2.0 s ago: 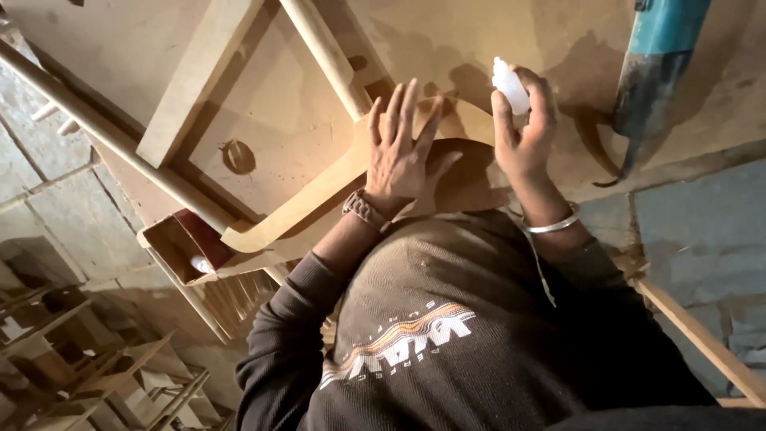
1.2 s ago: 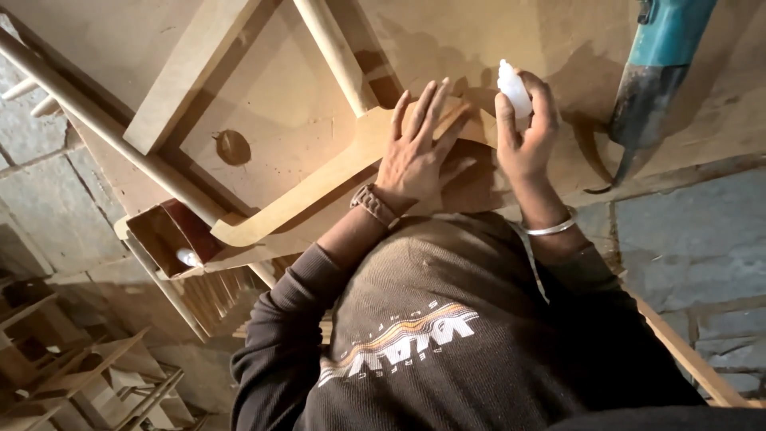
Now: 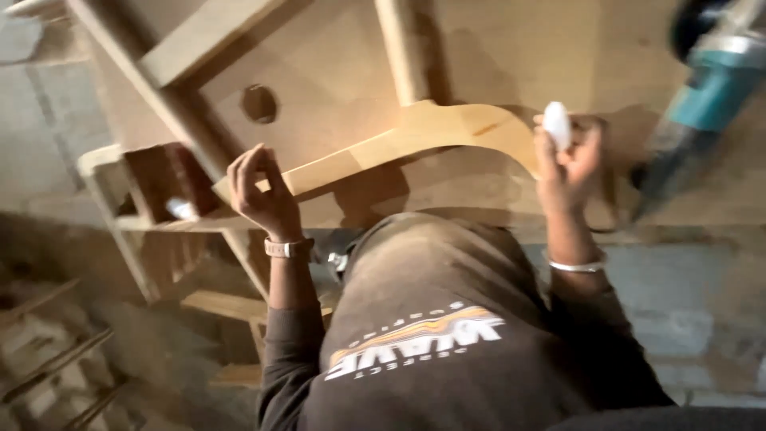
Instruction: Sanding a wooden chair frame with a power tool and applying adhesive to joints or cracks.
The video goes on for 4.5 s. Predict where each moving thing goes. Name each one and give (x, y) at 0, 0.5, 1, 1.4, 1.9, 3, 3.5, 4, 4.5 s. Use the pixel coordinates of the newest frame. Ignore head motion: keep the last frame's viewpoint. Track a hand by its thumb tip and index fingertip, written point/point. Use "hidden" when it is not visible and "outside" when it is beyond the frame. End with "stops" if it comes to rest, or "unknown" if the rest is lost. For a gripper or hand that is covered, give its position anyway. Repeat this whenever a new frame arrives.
left hand: (270, 151)/(265, 147) (157, 185)/(156, 177) (155, 173)/(158, 173) (415, 133)/(422, 129) (482, 171)/(496, 135) (480, 183)/(500, 125) (482, 182)/(499, 125) (488, 183)/(514, 116) (476, 185)/(487, 130)

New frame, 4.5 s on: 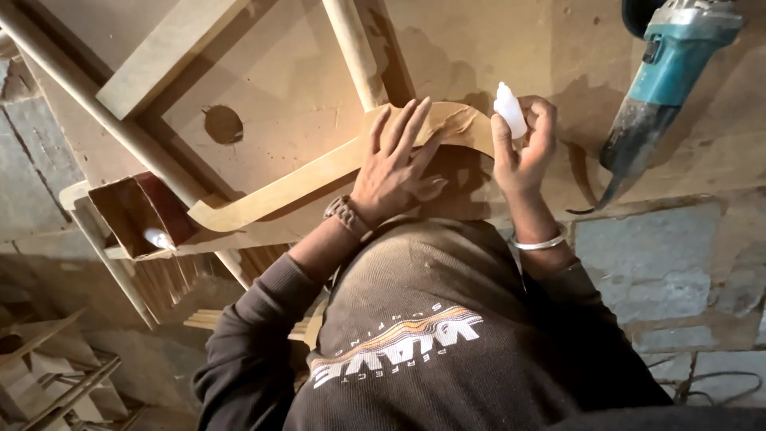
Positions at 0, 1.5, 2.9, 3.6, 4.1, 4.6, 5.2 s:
small white glue bottle: (510, 111) (469, 147) (469, 145) (479, 139) (492, 132) (491, 132) (533, 111)
left hand: (445, 181)/(447, 125) (349, 153)/(320, 121) (349, 154)/(325, 124) stops
right hand: (498, 117)/(521, 102) (460, 156)/(473, 134) (459, 150)/(473, 132) (466, 144)/(481, 127) (478, 139)/(496, 120) (479, 139)/(496, 119) (521, 119)/(537, 104)

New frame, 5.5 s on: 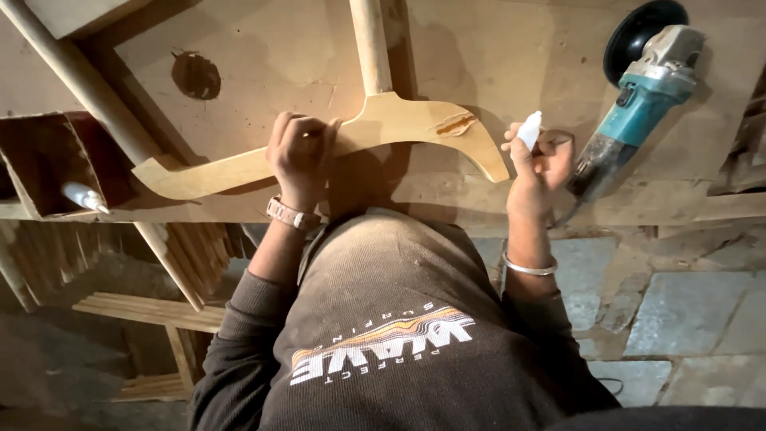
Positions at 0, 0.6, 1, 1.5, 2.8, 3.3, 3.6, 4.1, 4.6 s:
small white glue bottle: (529, 132) (514, 129) (526, 108) (541, 116) (316, 149) (276, 118) (279, 119) stops
left hand: (332, 124)/(321, 124) (258, 128)/(248, 119) (263, 119)/(259, 119) (262, 120)/(260, 120) (337, 151)/(323, 127) (300, 118)/(280, 100) (302, 120)/(282, 101) (306, 119)/(286, 102) (307, 120)/(288, 104)
right hand: (516, 140)/(538, 133) (503, 135)/(525, 135) (515, 116)/(537, 117) (527, 122)/(564, 104) (425, 166)/(431, 156) (469, 127)/(490, 107) (435, 151)/(470, 112) (397, 159)/(453, 98) (406, 156)/(467, 101)

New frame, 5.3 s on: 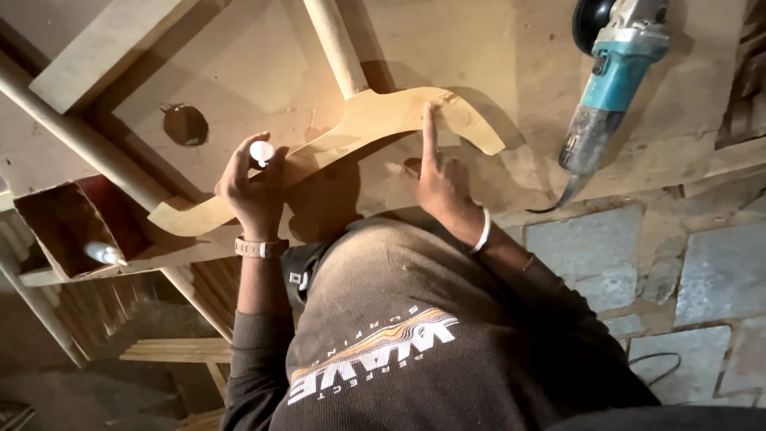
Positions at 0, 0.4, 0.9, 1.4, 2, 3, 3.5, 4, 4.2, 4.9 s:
right hand: (388, 168)/(438, 107) (423, 169)/(487, 121) (426, 172)/(489, 123) (433, 180)/(486, 120) (434, 175)/(478, 110) (439, 183)/(499, 128) (443, 183)/(495, 124) (425, 179)/(475, 124) (434, 184)/(483, 126) (428, 181)/(477, 126)

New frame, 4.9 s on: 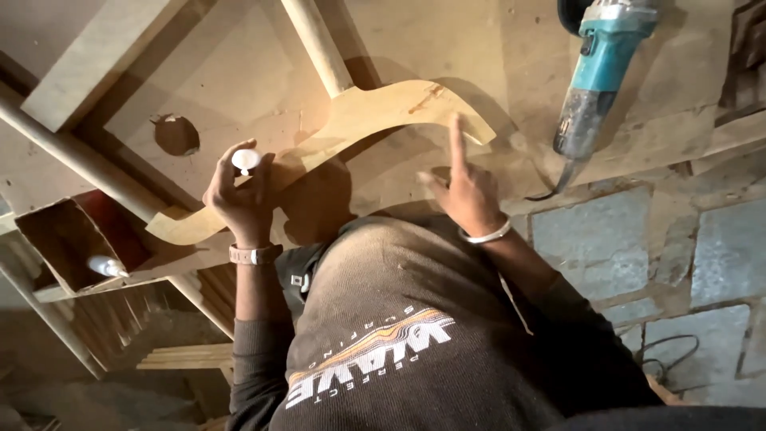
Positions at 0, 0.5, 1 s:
small white glue bottle: (245, 159) (248, 160) (360, 173)
left hand: (269, 151)/(247, 142) (270, 152)/(249, 144) (364, 181)/(350, 155)
right hand: (421, 175)/(466, 116) (422, 171)/(467, 111) (387, 192)/(394, 144)

